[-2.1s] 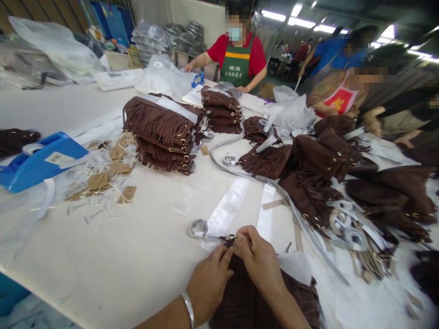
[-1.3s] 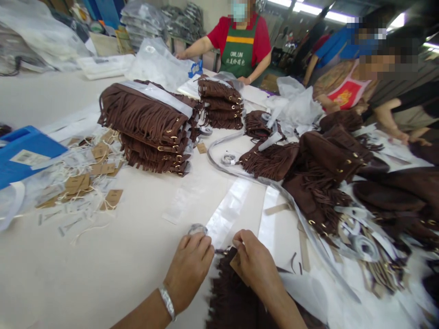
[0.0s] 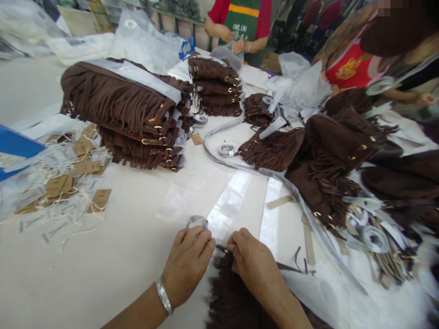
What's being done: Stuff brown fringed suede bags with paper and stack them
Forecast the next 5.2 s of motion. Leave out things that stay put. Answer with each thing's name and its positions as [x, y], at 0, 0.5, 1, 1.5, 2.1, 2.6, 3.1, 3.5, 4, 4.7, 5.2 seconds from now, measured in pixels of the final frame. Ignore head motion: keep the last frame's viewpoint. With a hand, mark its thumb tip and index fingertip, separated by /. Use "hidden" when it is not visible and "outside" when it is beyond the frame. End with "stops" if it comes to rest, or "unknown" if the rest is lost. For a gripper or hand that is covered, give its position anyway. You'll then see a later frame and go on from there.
brown fringed suede bag: [248, 306] [255, 319] outside outside outside outside stops
brown cardboard hang tag with string: [235, 266] hidden hidden hidden hidden hidden hidden hidden [238, 238] [222, 242] [223, 243]
left hand: [211, 248]/[216, 242] [211, 257]/[214, 248] [219, 255]/[219, 260] [216, 264]/[220, 267] [208, 278]/[211, 281] [225, 278]/[223, 258] [226, 262]/[226, 258] [228, 284]/[221, 279] [210, 264]/[214, 266] [216, 262]/[219, 240] [213, 261]/[216, 243]
right hand: [235, 244]/[230, 249] [231, 250]/[226, 252] [232, 252]/[226, 253] [229, 262]/[220, 251] [229, 269]/[221, 256] [232, 267]/[230, 268] [235, 265]/[229, 265] [236, 263]/[230, 262] [239, 247]/[239, 229] [233, 256]/[225, 249] [228, 251]/[222, 250]

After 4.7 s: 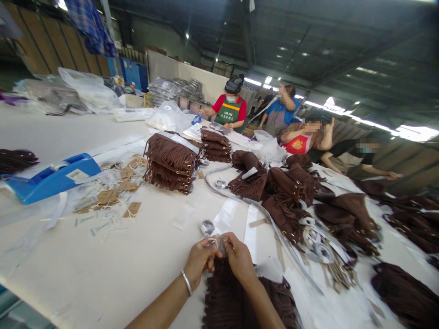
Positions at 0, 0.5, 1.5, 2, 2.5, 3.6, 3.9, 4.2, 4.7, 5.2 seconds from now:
brown fringed suede bag: [241, 300] [241, 300] [241, 300] [243, 295] outside outside [241, 328] [251, 328] outside outside
brown cardboard hang tag with string: [219, 245] [219, 245] [215, 245] [213, 245] [181, 234] stops
right hand: [228, 243]/[222, 240] [225, 240]/[220, 242] [217, 246]/[214, 243] [234, 248]/[231, 251] [233, 262]/[226, 255] outside/[295, 324] outside/[294, 319] outside/[299, 328] outside outside

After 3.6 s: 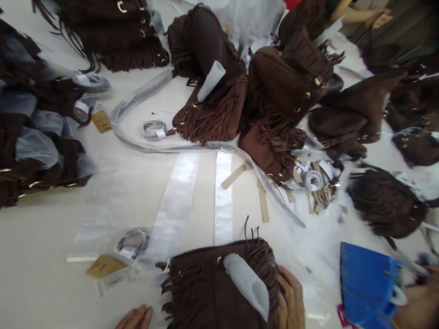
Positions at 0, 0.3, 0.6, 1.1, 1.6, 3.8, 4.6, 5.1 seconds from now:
brown fringed suede bag: [219, 291] [220, 307] [227, 328] outside outside outside outside outside
right hand: [280, 296]/[275, 274] [281, 300]/[276, 279] [287, 318]/[282, 295] outside outside [264, 313]/[252, 311] outside unknown

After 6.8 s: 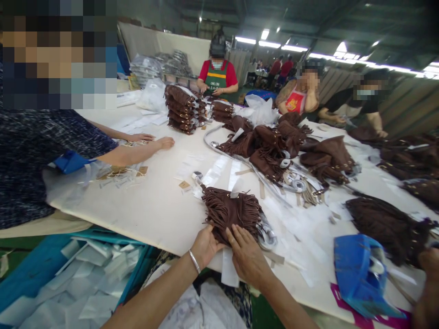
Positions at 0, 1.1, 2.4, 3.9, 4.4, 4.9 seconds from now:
left hand: [218, 224]/[226, 221] [215, 187]/[211, 187] [208, 227]/[210, 216] [202, 226]/[211, 217] [202, 225]/[210, 217] [222, 223]/[227, 209]
right hand: [236, 251]/[227, 230] [235, 245]/[227, 233] [224, 214]/[222, 209] [215, 185]/[218, 182] [221, 235]/[212, 223] [219, 250]/[214, 232]

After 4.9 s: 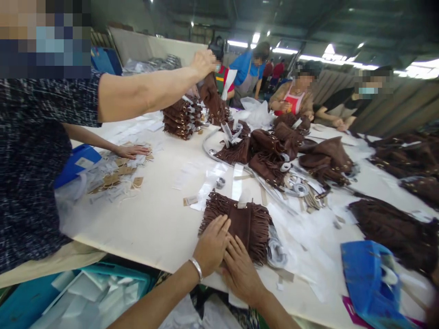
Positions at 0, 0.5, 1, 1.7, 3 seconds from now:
brown fringed suede bag: [237, 228] [236, 227] [239, 226] [243, 231] [251, 233]
left hand: [226, 241]/[231, 224] [225, 249]/[217, 225] [227, 249]/[217, 225] [258, 267]/[259, 245] [261, 252]/[258, 228]
right hand: [224, 271]/[218, 251] [213, 203]/[216, 187] [230, 242]/[230, 224] [287, 273]/[283, 256] [293, 246]/[287, 237]

